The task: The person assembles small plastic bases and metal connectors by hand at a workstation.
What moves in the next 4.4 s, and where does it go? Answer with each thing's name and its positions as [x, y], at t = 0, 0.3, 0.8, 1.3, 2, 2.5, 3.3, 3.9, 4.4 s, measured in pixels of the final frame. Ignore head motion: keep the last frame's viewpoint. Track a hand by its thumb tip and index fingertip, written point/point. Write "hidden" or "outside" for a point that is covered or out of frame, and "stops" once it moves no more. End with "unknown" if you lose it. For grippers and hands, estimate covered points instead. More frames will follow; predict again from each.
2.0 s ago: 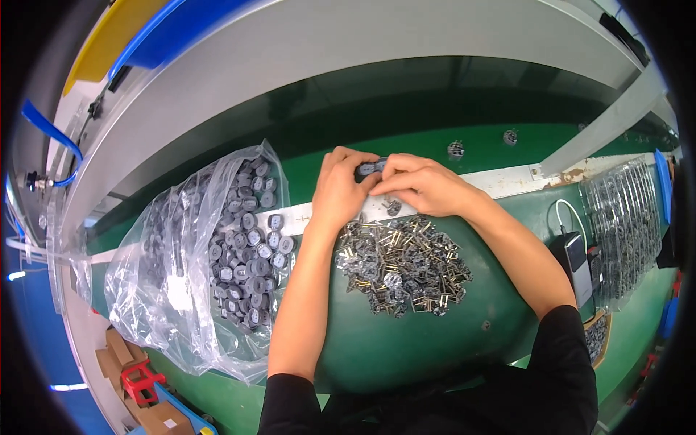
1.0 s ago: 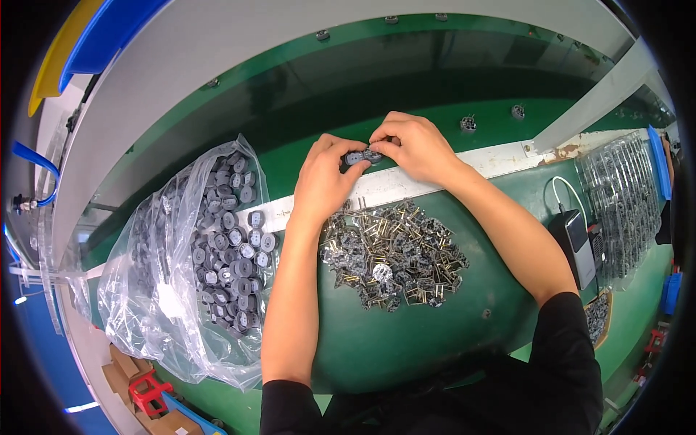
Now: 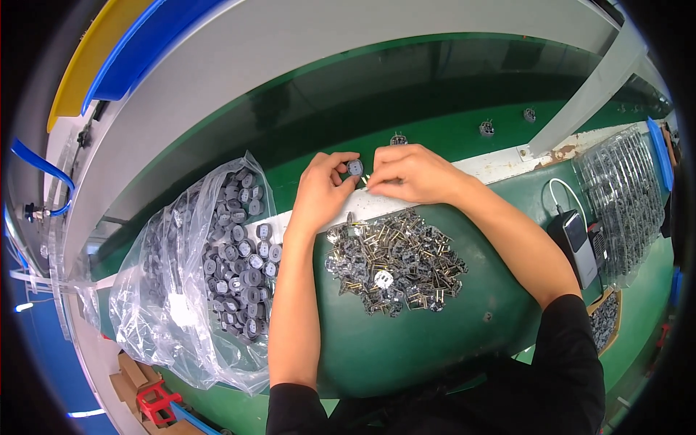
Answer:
gray round plastic base: [355, 167] [353, 168] [365, 170] [412, 152] [478, 129] stops
metal pronged connector: [367, 182] [369, 191] [366, 169] [409, 152] [478, 127] stops
gray round plastic base: hidden hidden hidden hidden [314, 158] [368, 173] [378, 160] [413, 146] [413, 146]
metal pronged connector: hidden hidden hidden hidden [377, 169] [370, 171] [378, 157] [413, 142] [413, 142]
gray round plastic base: hidden hidden hidden hidden hidden [346, 175] [341, 179] [328, 166] [342, 168]
left hand: [359, 183]/[351, 159] [360, 182]/[353, 160] [367, 183]/[357, 165] [264, 181]/[256, 173] [306, 170]/[300, 160] [357, 179]/[352, 151] [354, 180]/[348, 153] [321, 166]/[325, 152] [337, 180]/[335, 153]
right hand: [375, 197]/[374, 191] [373, 196]/[374, 189] [368, 164]/[371, 161] [368, 177]/[359, 164] [361, 176]/[353, 169] [367, 165]/[368, 158] [375, 153]/[378, 148] [379, 216]/[372, 212] [369, 190]/[369, 186]

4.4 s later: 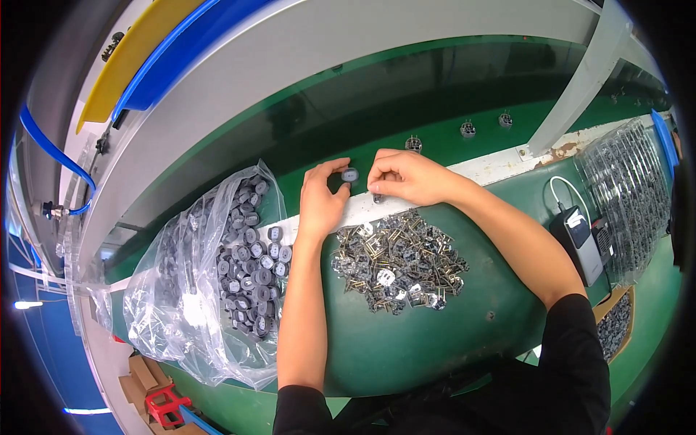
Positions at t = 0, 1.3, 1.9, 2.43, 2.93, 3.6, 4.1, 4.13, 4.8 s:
gray round plastic base: [349, 175] [365, 177] [372, 176] [370, 175] [379, 173] [393, 162] [403, 155] [404, 155] [439, 141]
metal pronged connector: [377, 197] [367, 174] [374, 173] [371, 173] [379, 171] [393, 161] [403, 154] [404, 154] [439, 139]
left hand: [345, 186]/[342, 161] [381, 181]/[369, 155] [385, 182]/[375, 158] [382, 182]/[373, 159] [378, 184]/[371, 159] [355, 184]/[349, 163] [295, 162]/[293, 151] [278, 165]/[275, 154] [245, 184]/[233, 189]
right hand: [373, 194]/[373, 191] [382, 165]/[383, 160] [386, 164]/[386, 158] [384, 165]/[385, 159] [380, 167]/[383, 163] [363, 183]/[364, 169] [374, 159]/[379, 152] [374, 155]/[380, 148] [346, 232]/[344, 222]

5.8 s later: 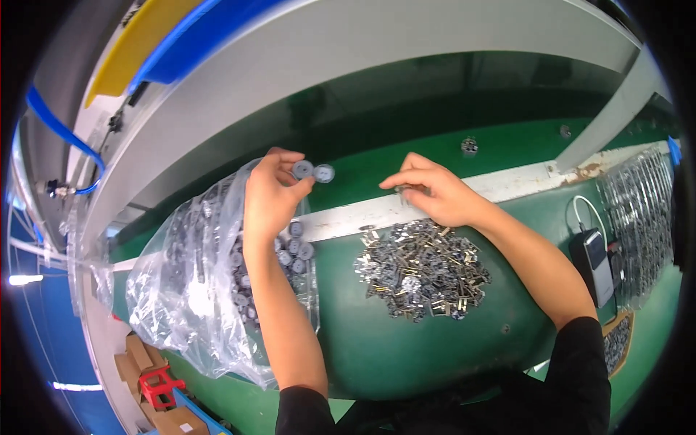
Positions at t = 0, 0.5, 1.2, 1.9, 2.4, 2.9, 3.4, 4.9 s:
gray round plastic base: [323, 173] [401, 173] [404, 174] [424, 157] stops
metal pronged connector: [402, 192] [405, 170] [405, 172] [424, 155] stops
gray round plastic base: [303, 170] [390, 177] [393, 176] [387, 171] [395, 167] [397, 172] [405, 176] hidden
metal pronged connector: hidden hidden hidden hidden [415, 216] [418, 203] [404, 174] hidden
left hand: [310, 181]/[297, 164] [394, 185]/[381, 172] [398, 185]/[385, 170] [381, 167]/[376, 160] [394, 182]/[387, 158] [397, 184]/[385, 167] [408, 187]/[394, 169] [352, 160]/[354, 144]
right hand: [406, 199]/[391, 193] [413, 174]/[409, 165] [412, 169]/[414, 164] [399, 237]/[396, 229] [409, 210]/[403, 205] [418, 211]/[407, 207] [408, 169]/[409, 165] [397, 187]/[390, 175]

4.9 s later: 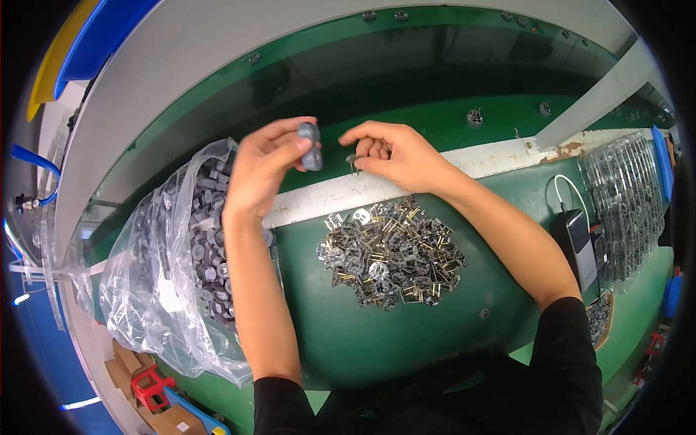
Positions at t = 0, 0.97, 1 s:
gray round plastic base: [312, 159] [365, 149] [367, 149]
gray round plastic base: [308, 134] [346, 152] [348, 153]
metal pronged connector: [355, 162] [364, 145] [366, 145]
left hand: [306, 140]/[309, 122] [349, 161]/[349, 141] [351, 161]/[351, 142]
right hand: [358, 166]/[350, 154] [370, 141]/[372, 135] [370, 141]/[372, 135]

